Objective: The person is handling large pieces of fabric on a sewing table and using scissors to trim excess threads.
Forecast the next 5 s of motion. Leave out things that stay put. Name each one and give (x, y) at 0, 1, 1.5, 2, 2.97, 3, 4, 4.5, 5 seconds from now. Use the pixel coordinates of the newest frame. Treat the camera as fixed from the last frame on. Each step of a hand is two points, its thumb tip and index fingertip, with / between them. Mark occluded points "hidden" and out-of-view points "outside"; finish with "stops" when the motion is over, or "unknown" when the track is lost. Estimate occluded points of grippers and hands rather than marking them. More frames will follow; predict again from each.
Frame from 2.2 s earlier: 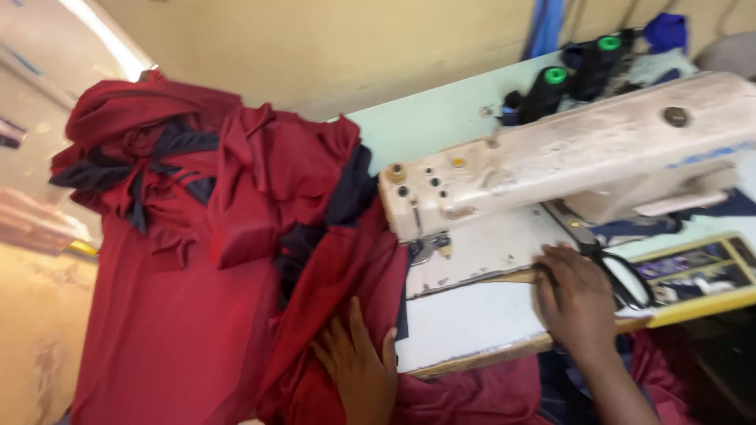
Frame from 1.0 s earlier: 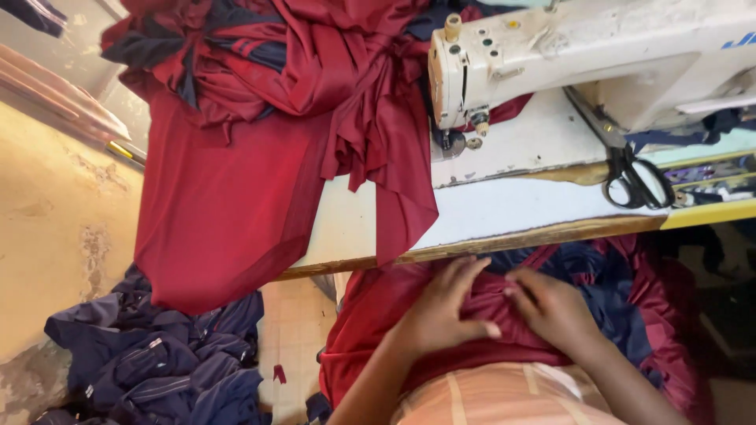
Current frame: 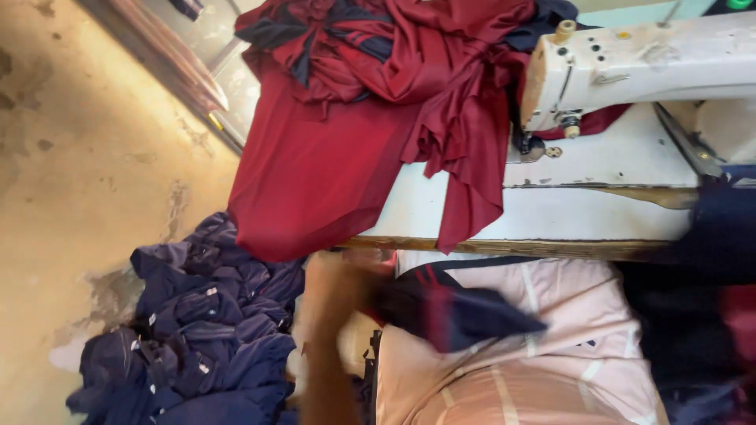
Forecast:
maroon shirt piece with striped navy sleeves: (461, 313) (526, 324) (633, 342) (463, 198) (462, 225) (461, 226) (471, 215) (471, 204) (506, 186)
maroon fabric panel: (313, 177) (313, 177) (313, 177) (313, 177) (313, 177) (313, 177) (312, 159) (300, 169) (346, 196)
left hand: (358, 274)/(373, 271) (501, 332)/(470, 305) (490, 373)/(504, 330) (263, 147)/(278, 116) (490, 190)/(497, 166) (496, 188)/(497, 166) (362, 183)/(355, 185) (382, 190)/(383, 200) (504, 257)/(510, 240)
right hand: (675, 254)/(668, 215) (643, 228)/(612, 226) unknown

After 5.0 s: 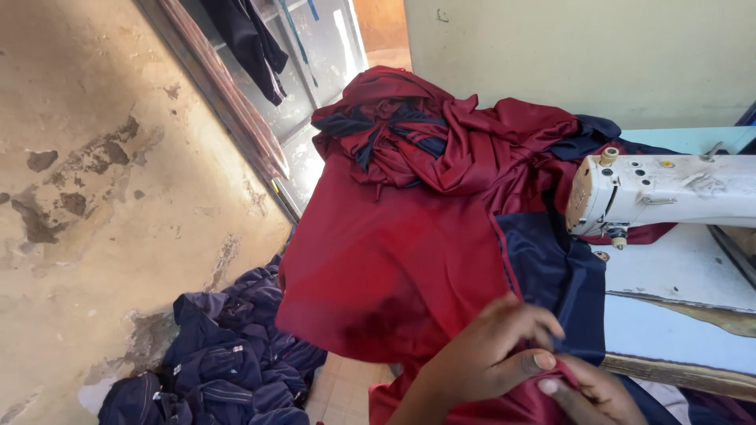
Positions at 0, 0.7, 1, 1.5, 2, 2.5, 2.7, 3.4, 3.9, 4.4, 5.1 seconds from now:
maroon shirt piece with striped navy sleeves: (549, 283) (566, 288) (522, 250) (481, 236) (467, 231) (467, 228) (471, 232) (486, 247) (492, 238) (495, 237) (499, 233)
maroon fabric panel: (396, 277) (500, 331) (503, 338) (512, 313) (512, 305) (518, 306) (517, 319) (489, 333) (500, 327) (504, 304) (493, 312)
left hand: (553, 362)/(558, 344) (512, 212)/(500, 208) (589, 294)/(573, 274) (539, 229)/(533, 232) (533, 231)/(527, 219) (539, 229)/(527, 221) (539, 238)/(530, 233) (580, 293)/(572, 266) (589, 267)/(575, 243) (593, 343)/(582, 303) (585, 297)/(565, 255)
right hand: (546, 380)/(532, 363) (520, 380)/(535, 393) (550, 380)/(556, 394) (561, 370)/(554, 371) (594, 380)/(583, 378) (570, 376)/(569, 382) (574, 409)/(583, 423) (673, 390)/(663, 388) outside outside (615, 350)/(604, 320)

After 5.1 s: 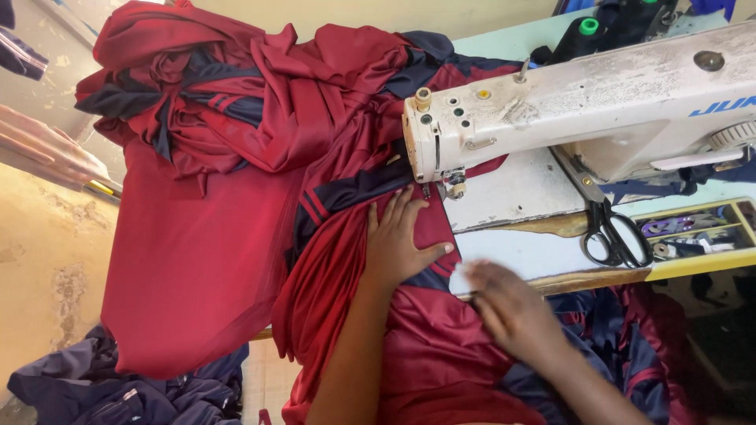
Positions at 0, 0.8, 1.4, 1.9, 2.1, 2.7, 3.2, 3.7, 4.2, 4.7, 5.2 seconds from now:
maroon shirt piece with striped navy sleeves: (354, 201) (397, 244) (393, 257) (373, 273) (374, 282) (358, 290) (383, 283) (383, 279) (352, 250) (373, 220) (367, 221)
maroon fabric panel: (366, 295) (399, 273) (346, 290) (352, 309) (350, 324) (309, 317) (312, 302) (310, 299) (316, 300) (375, 308) (363, 302)
left hand: (451, 247)/(426, 204) (435, 216)/(411, 174) (403, 221)/(382, 196) (338, 213)/(327, 205) (329, 226)/(326, 230) (395, 286)/(363, 263) (373, 278)/(363, 267) (357, 289)/(350, 279) (386, 355)/(383, 358) (458, 267)/(454, 268) (467, 273)/(469, 264)
right hand: (482, 298)/(467, 273) (657, 192)/(666, 159) (458, 280)/(462, 271) (440, 380)/(420, 347) (435, 324)/(427, 324) (502, 335)/(497, 334) (462, 332)/(453, 319) (394, 341)/(384, 300) (380, 347)/(370, 307) (453, 340)/(455, 345) (448, 333)/(449, 346)

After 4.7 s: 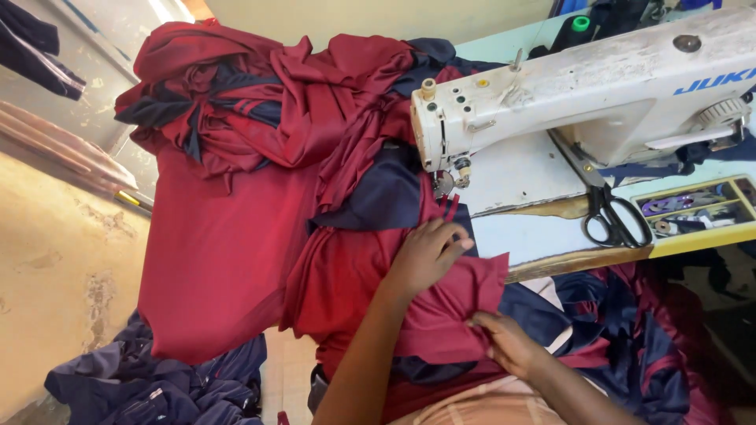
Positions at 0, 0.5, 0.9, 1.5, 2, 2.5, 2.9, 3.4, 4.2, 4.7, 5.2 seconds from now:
maroon shirt piece with striped navy sleeves: (384, 207) (377, 209) (374, 212) (373, 206) (375, 203) (376, 198) (369, 199) (371, 197) (368, 200) (370, 201) (362, 188)
maroon fabric panel: (390, 289) (378, 285) (381, 285) (372, 281) (364, 277) (364, 273) (352, 268) (361, 256) (365, 275) (362, 271) (336, 258)
left hand: (466, 242)/(463, 246) (475, 251)/(477, 243) (440, 227)/(427, 227) (461, 227)/(449, 201) (464, 211)/(440, 181) (464, 216)/(452, 186) (438, 213)/(444, 195) (366, 297)/(365, 293) (449, 280)/(447, 265) (457, 268)/(434, 230) (442, 205)/(421, 170)
right hand: (465, 320)/(468, 325) (460, 313)/(462, 325) (473, 292)/(489, 315) (467, 287)/(479, 317) (640, 146)/(651, 135) (637, 171)/(636, 157) (472, 288)/(460, 288) (447, 304)/(431, 310) (448, 328)/(443, 318) (442, 308)/(450, 327) (575, 157)/(580, 135)

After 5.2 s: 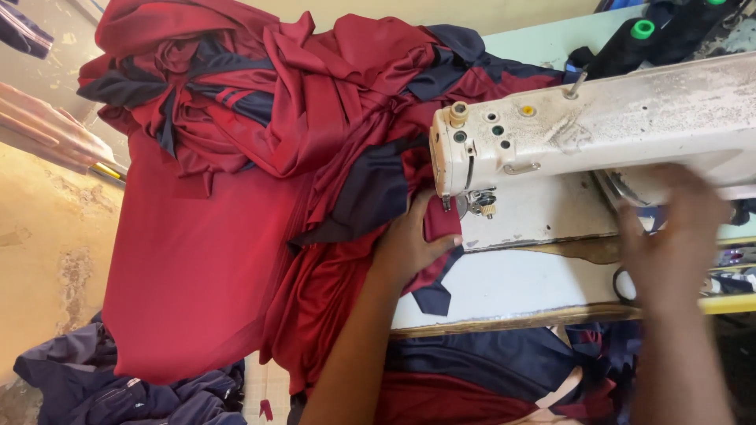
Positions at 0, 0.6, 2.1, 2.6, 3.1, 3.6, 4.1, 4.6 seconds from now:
maroon shirt piece with striped navy sleeves: (366, 201) (359, 207) (393, 186) (393, 186) (393, 186) (374, 221) (357, 228) (370, 205)
maroon fabric panel: (331, 289) (335, 290) hidden hidden hidden (350, 309) (323, 299) (333, 401)
heap of maroon and navy shirts: (207, 89) (207, 89) (138, 100) (132, 59) hidden hidden hidden hidden
maroon shirt piece with striped navy sleeves: hidden hidden hidden hidden hidden (439, 398) (458, 398) outside
left hand: (459, 239)/(438, 191) (459, 247)/(440, 184) (168, 113)/(141, 111) (232, 59)/(223, 70) (192, 54)/(163, 43) (365, 258)/(357, 218) (423, 255)/(411, 238) outside
right hand: (631, 204)/(643, 180) (707, 213)/(724, 189) unknown

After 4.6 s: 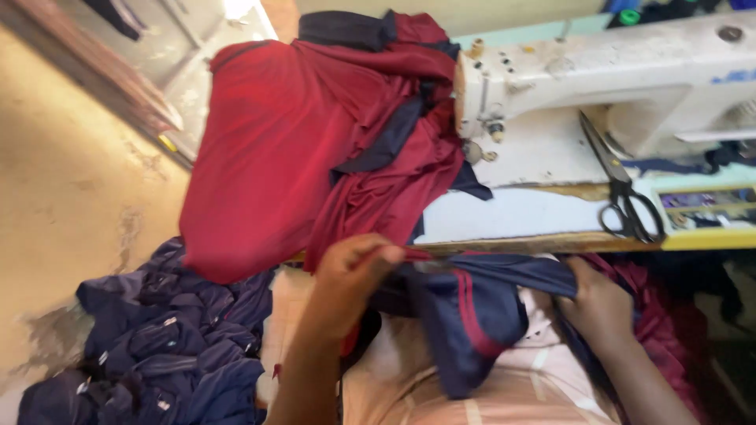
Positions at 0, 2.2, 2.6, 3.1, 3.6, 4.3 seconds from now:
maroon shirt piece with striped navy sleeves: (467, 307) (317, 143) (424, 231) (422, 227) (412, 228) (421, 228)
left hand: (380, 240)/(388, 249) (151, 164)/(158, 109) (358, 289)/(352, 258) (503, 225)/(511, 220) (475, 185)/(433, 164) (302, 191)/(297, 201)

